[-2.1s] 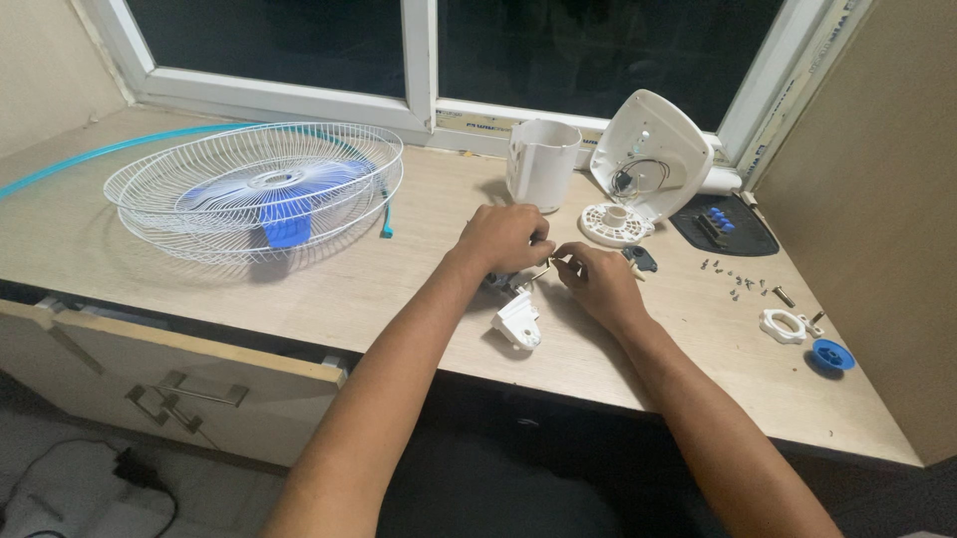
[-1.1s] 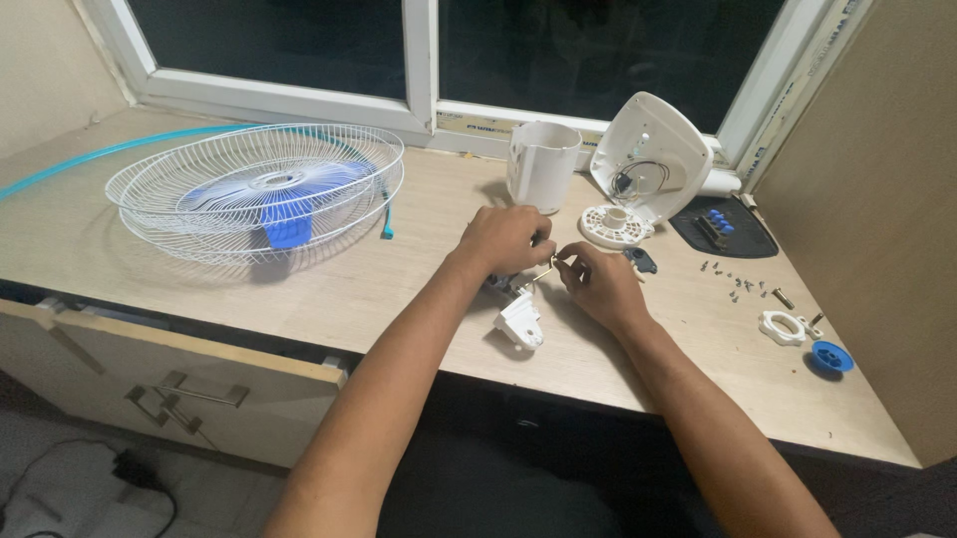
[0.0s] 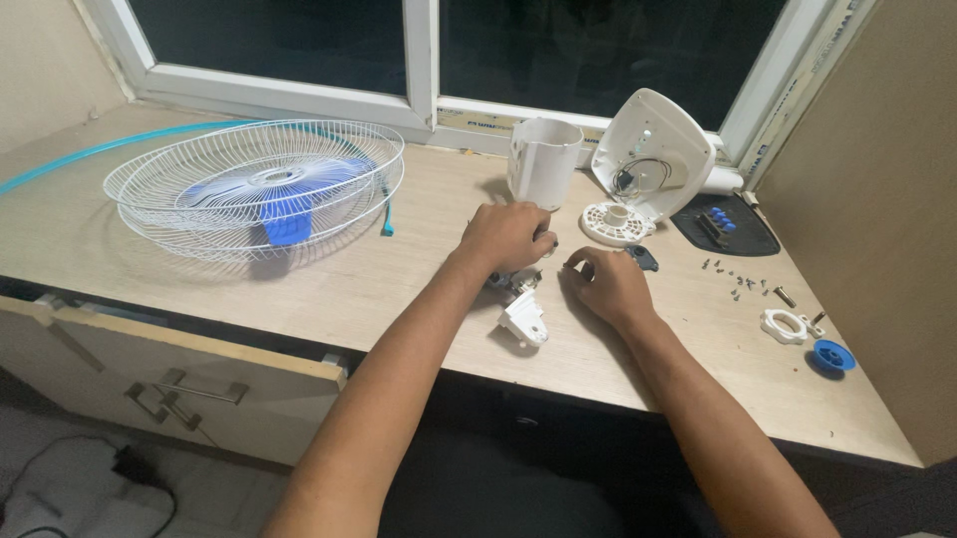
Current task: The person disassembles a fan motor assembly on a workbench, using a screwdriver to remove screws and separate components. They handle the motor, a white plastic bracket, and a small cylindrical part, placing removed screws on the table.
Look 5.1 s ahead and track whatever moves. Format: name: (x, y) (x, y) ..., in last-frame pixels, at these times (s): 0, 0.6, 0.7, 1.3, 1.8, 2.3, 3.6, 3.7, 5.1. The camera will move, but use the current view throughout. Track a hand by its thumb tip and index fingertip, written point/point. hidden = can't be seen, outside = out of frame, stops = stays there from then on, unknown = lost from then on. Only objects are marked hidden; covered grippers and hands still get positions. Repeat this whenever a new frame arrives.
grey metal fan motor: (507, 276) (507, 278) (508, 278) (507, 277) (508, 275) (507, 275) (453, 222) stops
white plastic bracket: (523, 318) (523, 318) (524, 319) (526, 320) (524, 318) (527, 313) (525, 269) stops
green-handled screwdriver: hidden hidden hidden hidden (590, 269) hidden (587, 277) (622, 266) (643, 256)
small white cylindrical gear: (550, 247) (550, 247) (550, 247) (550, 247) (550, 247) (550, 247) hidden hidden (592, 299)
left hand: (549, 241)/(535, 242) (550, 240)/(535, 241) (551, 241)/(535, 241) (550, 231)/(537, 234) (550, 229)/(536, 234) (547, 224)/(538, 220) (553, 204)/(541, 214) (579, 225)/(564, 236) (584, 323)/(590, 289)
right hand: (564, 275)/(568, 266) (587, 267)/(582, 254) (586, 267)/(579, 256) (574, 273)/(575, 268) (578, 272)/(577, 265) (588, 254)/(588, 239) (578, 285)/(565, 261) (613, 281)/(596, 250) (621, 272)/(659, 221)

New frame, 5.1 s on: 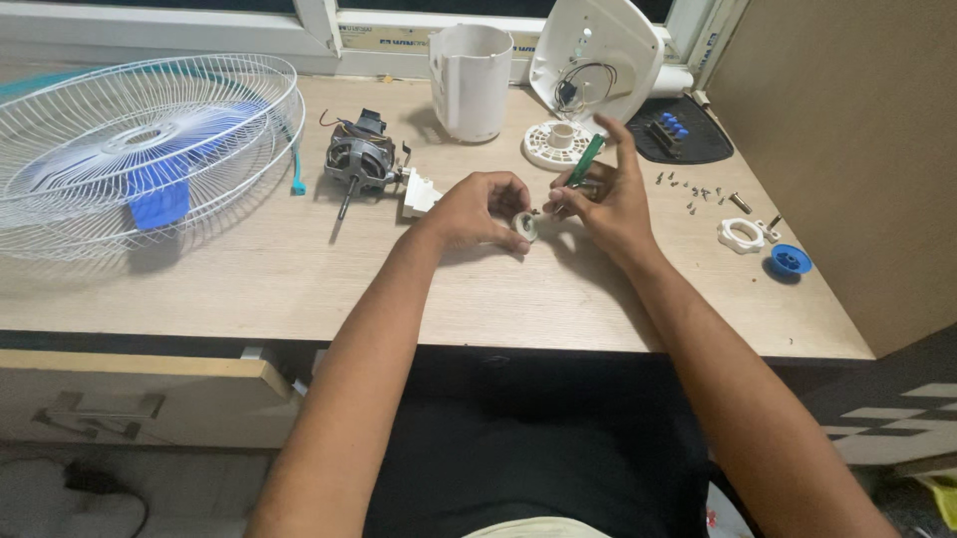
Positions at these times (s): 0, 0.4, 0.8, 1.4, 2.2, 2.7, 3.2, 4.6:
left hand: (525, 253)/(527, 215) (526, 247)/(528, 208) (524, 245)/(526, 201) (524, 242)/(526, 209) (526, 224)/(507, 196) (528, 211)/(513, 190) (528, 206)/(521, 194) (517, 228)/(514, 192)
right hand: (558, 191)/(594, 126) (568, 173)/(604, 130) (554, 182)/(589, 144) (552, 185)/(583, 149) (557, 179)/(576, 149) (553, 181)/(579, 141) stops

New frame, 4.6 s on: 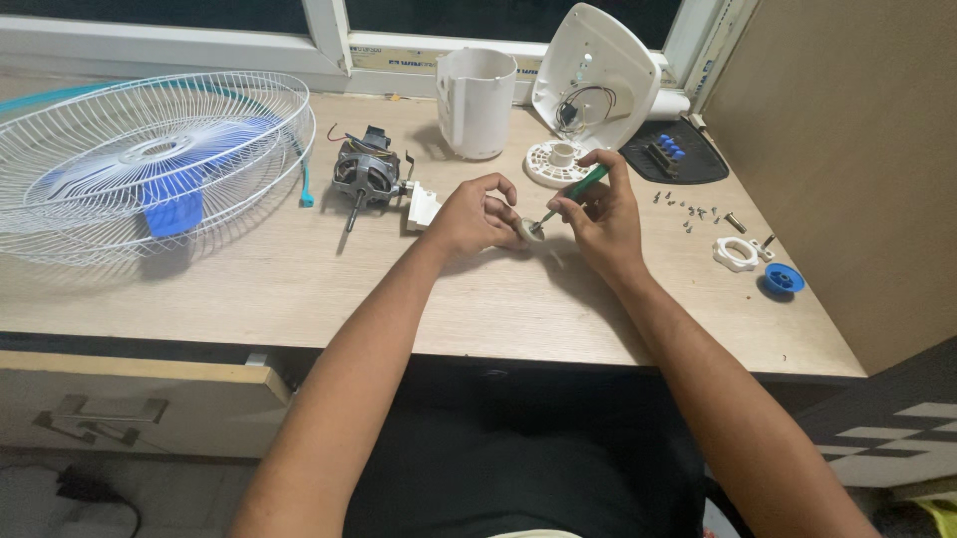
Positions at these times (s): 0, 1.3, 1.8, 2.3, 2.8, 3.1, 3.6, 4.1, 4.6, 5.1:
left hand: (518, 242)/(515, 207) (508, 239)/(521, 214) (512, 234)/(530, 212) (526, 236)/(537, 216) (516, 237)/(536, 189) (520, 234)/(534, 174) (522, 236)/(535, 175) (522, 230)/(539, 191) (528, 229)/(531, 206) (529, 227)/(531, 206)
right hand: (553, 199)/(583, 160) (551, 206)/(576, 174) (558, 196)/(588, 172) (557, 194)/(582, 154) (567, 190)/(595, 158) stops

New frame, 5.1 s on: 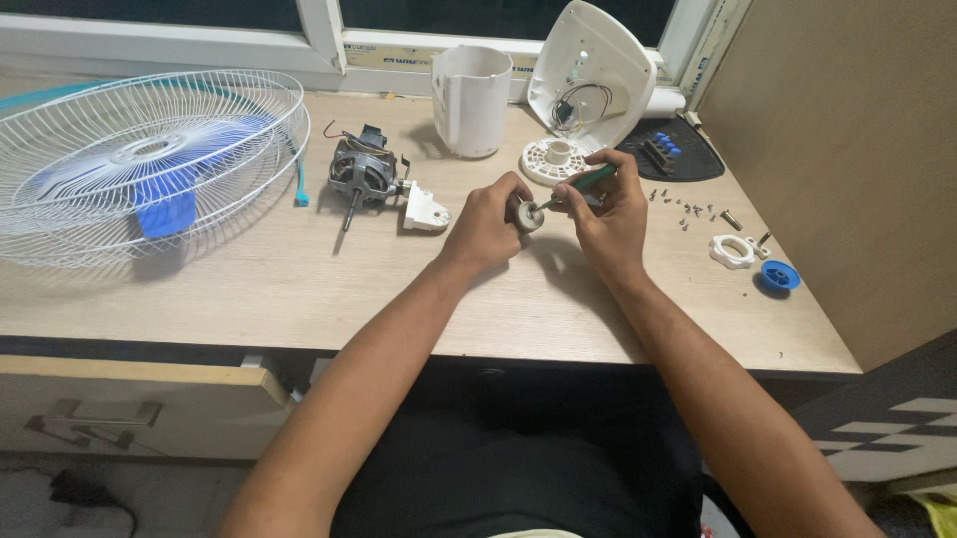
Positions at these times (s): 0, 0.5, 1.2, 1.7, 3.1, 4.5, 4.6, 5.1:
small white cylindrical gear: (529, 215) (530, 218) (529, 218) (533, 227) (531, 233) stops
left hand: (525, 225)/(527, 204) (512, 230)/(537, 209) (513, 224)/(538, 202) (541, 242)/(538, 218) (534, 253)/(534, 229) (522, 247)/(538, 222) stops
right hand: (560, 187)/(587, 161) (560, 185)/(585, 155) (560, 188)/(584, 171) (558, 193)/(582, 155) (551, 196)/(565, 165) (556, 195)/(569, 175) stops

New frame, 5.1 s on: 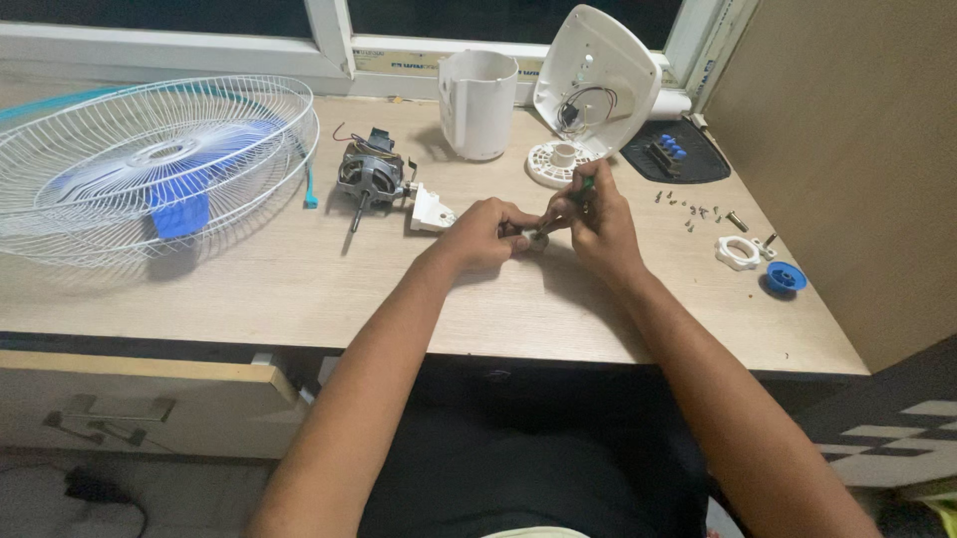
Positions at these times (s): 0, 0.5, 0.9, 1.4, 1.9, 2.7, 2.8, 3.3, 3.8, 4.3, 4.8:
green-handled screwdriver: (573, 197) (574, 200) (566, 204) (558, 219) (562, 232) (562, 238) (563, 235) (571, 234) stops
right hand: (567, 206)/(572, 179) (556, 201)/(570, 184) (546, 212)/(559, 183) (550, 228)/(543, 185) (557, 232)/(562, 202) (568, 236)/(562, 223) (563, 238)/(559, 220) (569, 233)/(570, 219) (572, 229)/(569, 200) (573, 230)/(577, 213) (564, 236)/(566, 199)

